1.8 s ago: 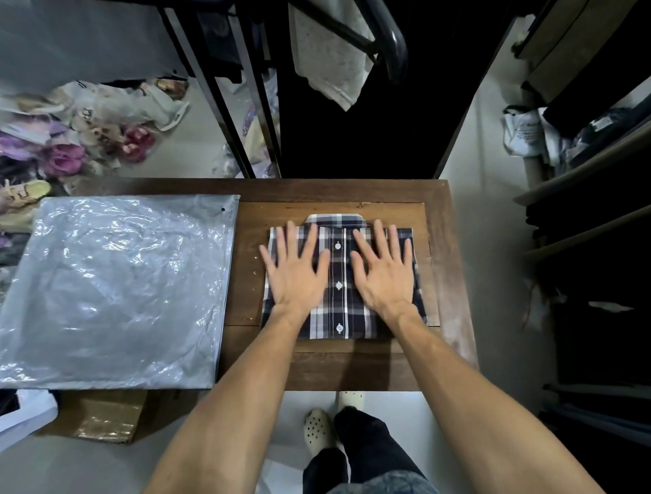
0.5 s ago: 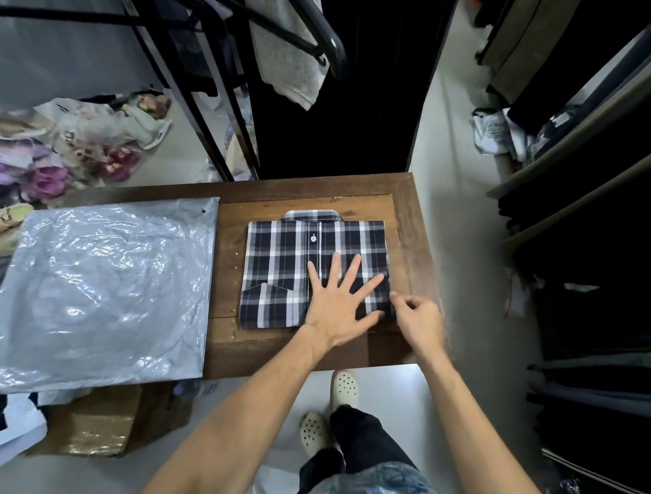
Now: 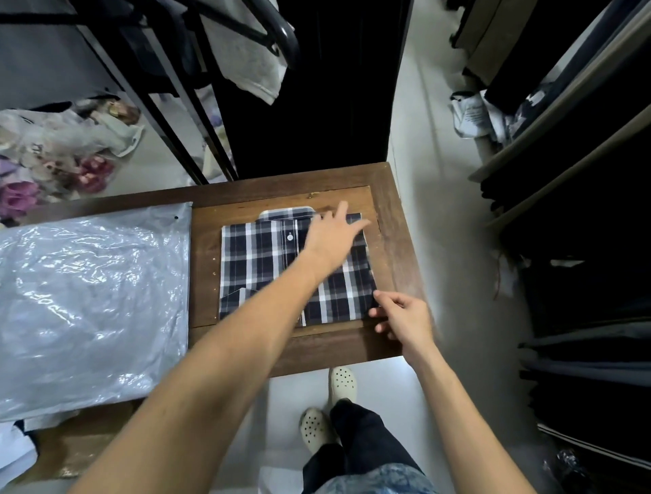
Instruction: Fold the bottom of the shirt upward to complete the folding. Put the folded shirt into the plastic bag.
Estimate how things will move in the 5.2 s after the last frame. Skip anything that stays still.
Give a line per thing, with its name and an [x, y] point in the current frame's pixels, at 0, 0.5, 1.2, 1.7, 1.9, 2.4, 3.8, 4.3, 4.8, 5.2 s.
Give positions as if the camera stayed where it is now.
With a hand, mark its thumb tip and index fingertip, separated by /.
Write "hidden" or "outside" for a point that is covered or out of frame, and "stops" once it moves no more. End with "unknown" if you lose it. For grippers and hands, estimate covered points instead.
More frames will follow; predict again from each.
black and white plaid shirt: [296, 270] [296, 274] [296, 272] [282, 280] [287, 274] [341, 239] [301, 272] stops
left hand: [334, 240]/[361, 218] [342, 214]/[351, 213] [349, 234]/[368, 222] [324, 243]/[337, 234] [329, 234]/[341, 226] [372, 173]/[381, 173] [252, 242]/[244, 241] [245, 245]/[239, 231] [240, 250]/[243, 230] [232, 233]/[235, 236]
right hand: [377, 293]/[373, 298] [375, 297]/[369, 308] [374, 279]/[377, 286] [334, 276]/[347, 285] [337, 279]/[346, 276] [400, 229]/[409, 232] [272, 289]/[282, 276] [251, 309]/[265, 282] [231, 332]/[237, 315] [229, 314]/[236, 313]

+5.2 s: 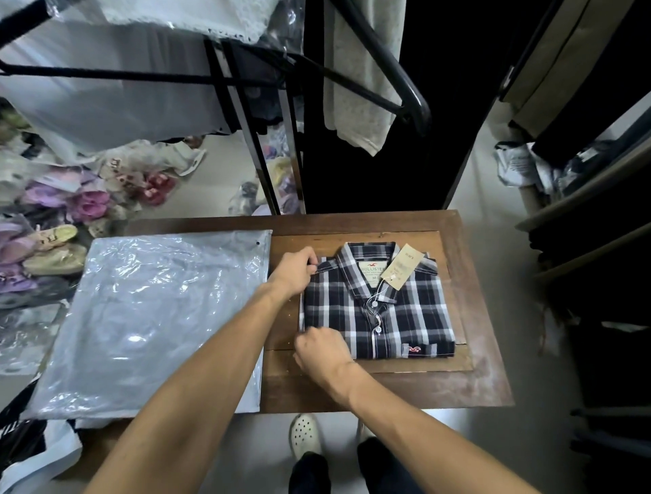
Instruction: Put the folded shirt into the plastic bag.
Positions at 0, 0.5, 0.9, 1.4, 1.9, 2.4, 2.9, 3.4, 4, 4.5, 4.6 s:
black and white plaid shirt: [375, 306] [375, 304] [374, 305] [374, 303] [368, 303] [369, 303] [371, 302] [366, 305] [341, 307] stops
clear plastic zip bag: [163, 318] [163, 318] [163, 318] [163, 318] [163, 318] [163, 318] [163, 318] [169, 322] [180, 320] [188, 314] [187, 314]
left hand: [310, 264]/[312, 267] [312, 265]/[313, 267] [313, 262]/[313, 265] [310, 262]/[310, 265] [306, 269]/[305, 265] [351, 288]/[341, 267] [275, 298]/[256, 294] [255, 296]/[255, 299] [256, 292]/[257, 293] stops
right hand: [305, 342]/[309, 341] [293, 344]/[302, 342] [423, 258]/[425, 258] [420, 257]/[434, 261] [427, 284]/[433, 282] [385, 291]/[389, 269] [331, 321]/[322, 296] [306, 323]/[285, 310] [273, 309]/[273, 300] [268, 304]/[273, 297] [269, 293]/[271, 287]

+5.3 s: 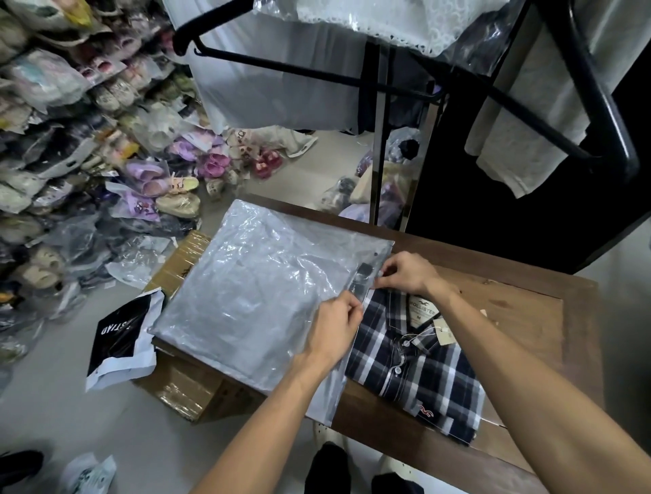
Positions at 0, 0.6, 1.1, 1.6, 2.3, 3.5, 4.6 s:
black and white plaid shirt: [409, 348] [409, 350] [376, 347] [372, 347] [357, 340] [282, 303] [282, 303]
clear plastic zip bag: [277, 301] [279, 307] [281, 311] [286, 305] [299, 309] [296, 309] [288, 299]
left hand: [356, 309]/[358, 309] [357, 318]/[362, 319] [362, 317]/[365, 317] [367, 317]/[367, 316] [381, 323]/[383, 322] [385, 319]/[386, 320] [396, 268]/[413, 259]
right hand: [367, 285]/[379, 282] [427, 309]/[426, 303] [391, 300]/[399, 294] [424, 333]/[436, 323] [401, 347]/[398, 329] [429, 308]/[370, 310] [421, 259]/[417, 270]

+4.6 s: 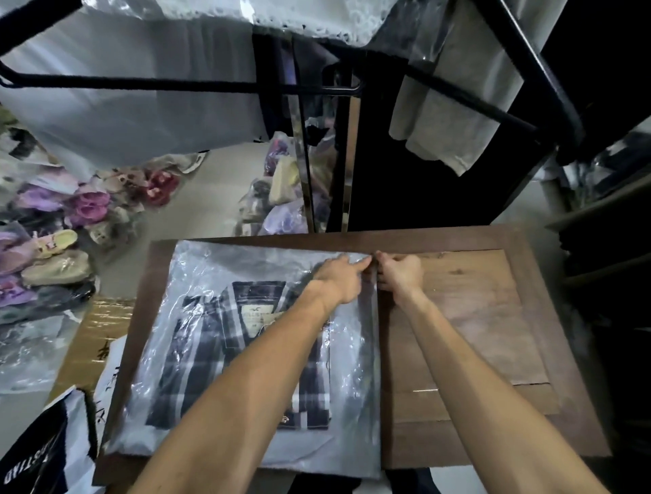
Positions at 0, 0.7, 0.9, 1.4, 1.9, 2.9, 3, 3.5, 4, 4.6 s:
black and white plaid shirt: [247, 359] [247, 359] [247, 359] [247, 359] [247, 359] [247, 359] [247, 359] [239, 369] [226, 387] [241, 357]
clear plastic zip bag: [256, 352] [257, 351] [256, 350] [264, 353] [269, 358] [271, 366] [273, 363] [258, 359] [220, 387] [231, 356]
left hand: [357, 272]/[369, 256] [373, 282]/[372, 255] [372, 283]/[371, 256] [376, 298]/[377, 278] [379, 371]/[377, 331] [378, 348]/[373, 322] [351, 329]/[351, 309] [282, 300]/[282, 282] [198, 334]/[191, 307] [201, 362]/[176, 324]
right hand: [377, 253]/[376, 266] [376, 301]/[373, 313] [376, 323]/[372, 334] [379, 372]/[374, 384] [374, 399]/[375, 413] [393, 449]/[394, 442] [390, 433]/[391, 425] [290, 378]/[290, 377] [235, 385]/[263, 340] [241, 385]/[257, 300]

